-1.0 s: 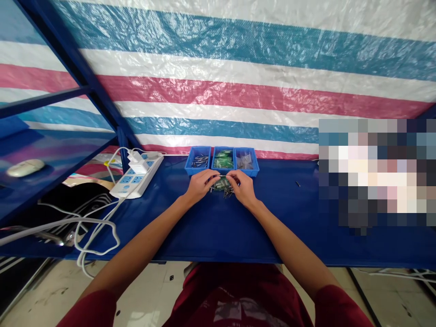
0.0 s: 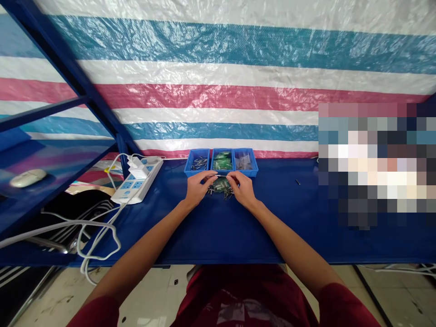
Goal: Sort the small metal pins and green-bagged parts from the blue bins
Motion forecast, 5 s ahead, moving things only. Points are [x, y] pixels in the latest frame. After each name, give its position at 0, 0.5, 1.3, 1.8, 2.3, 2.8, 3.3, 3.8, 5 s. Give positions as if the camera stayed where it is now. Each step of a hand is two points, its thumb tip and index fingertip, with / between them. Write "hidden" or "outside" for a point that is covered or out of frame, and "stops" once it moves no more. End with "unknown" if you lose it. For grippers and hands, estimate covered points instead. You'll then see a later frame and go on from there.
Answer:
small metal pins: [221, 176] [221, 175] [220, 178] [220, 180] [223, 177] [221, 173] [221, 174] [220, 181] [200, 164]
left hand: [217, 177]/[217, 175] [218, 176]/[218, 175] [217, 176]/[218, 175] [219, 176]/[219, 173] [220, 178]/[219, 176] [217, 177]/[221, 173] [217, 175]/[219, 175] [219, 177]/[218, 175] [201, 165]/[200, 162]

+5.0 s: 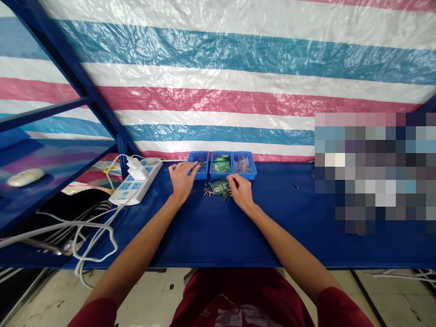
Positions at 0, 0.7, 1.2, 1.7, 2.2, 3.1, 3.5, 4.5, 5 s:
small metal pins: hidden [208, 190] [206, 187] [213, 184] [220, 180] [220, 179] stops
left hand: [200, 167]/[199, 164] [208, 193]/[207, 191] [202, 190]/[202, 190] [212, 183]/[214, 185] [216, 180]/[217, 180] [216, 179]/[217, 183] [216, 179]/[216, 184] [216, 179]/[219, 178] [215, 177]/[218, 177]

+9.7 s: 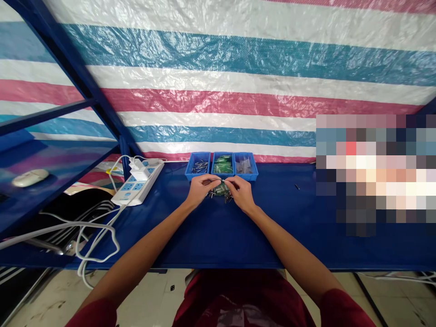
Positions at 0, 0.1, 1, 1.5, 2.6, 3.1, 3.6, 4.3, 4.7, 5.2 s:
small metal pins: [223, 181] [222, 180] [221, 178] [221, 181] [205, 167] hidden hidden hidden hidden hidden
small metal pins: hidden hidden hidden hidden hidden [210, 193] [210, 190] [213, 188] [220, 184] [222, 183]
left hand: [221, 181]/[219, 181] [220, 180]/[219, 180] [218, 179]/[220, 178] [218, 180]/[221, 179] [205, 171]/[206, 164] [211, 197]/[207, 191] [208, 193]/[208, 193] [214, 187]/[214, 189] [218, 185]/[220, 186] [217, 183]/[219, 184]

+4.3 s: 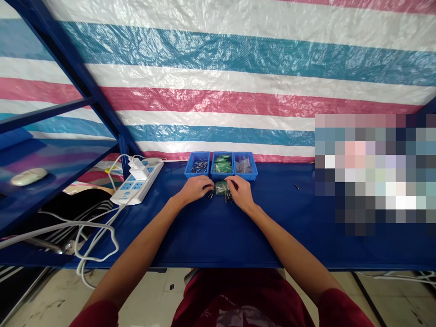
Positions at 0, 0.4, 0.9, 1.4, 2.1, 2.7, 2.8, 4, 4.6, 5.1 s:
small metal pins: [213, 187] [219, 184] [221, 182] [222, 180] [219, 181] [221, 180] [221, 180] [221, 177] [220, 177] [218, 182]
left hand: [213, 186]/[213, 188] [218, 185]/[220, 186] [217, 182]/[219, 183] [218, 181]/[219, 180] [215, 177]/[215, 185] [218, 181]/[218, 186] [218, 181]/[217, 186] [216, 179]/[221, 177] stops

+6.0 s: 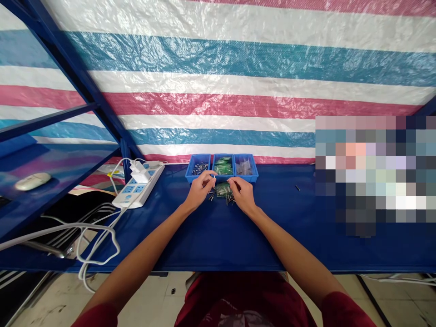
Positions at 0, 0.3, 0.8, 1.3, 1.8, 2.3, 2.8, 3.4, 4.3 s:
small metal pins: [216, 177] [218, 179] [220, 185] [214, 177] [202, 170] hidden hidden hidden hidden
small metal pins: hidden hidden hidden hidden hidden [213, 193] [214, 192] [214, 191] [219, 184]
left hand: [216, 180]/[218, 175] [216, 180]/[219, 180] [219, 182]/[218, 180] [217, 179]/[216, 180] [202, 168]/[203, 174] [220, 200]/[215, 191] [216, 198]/[213, 194] [217, 192]/[214, 195] [218, 181]/[217, 184]
right hand: [231, 181]/[226, 183] [231, 181]/[226, 182] [223, 187]/[222, 189] [227, 184]/[225, 187] [230, 181]/[225, 183] [231, 180]/[227, 184] [229, 184]/[227, 188] [230, 183]/[227, 188] [224, 187]/[221, 189]

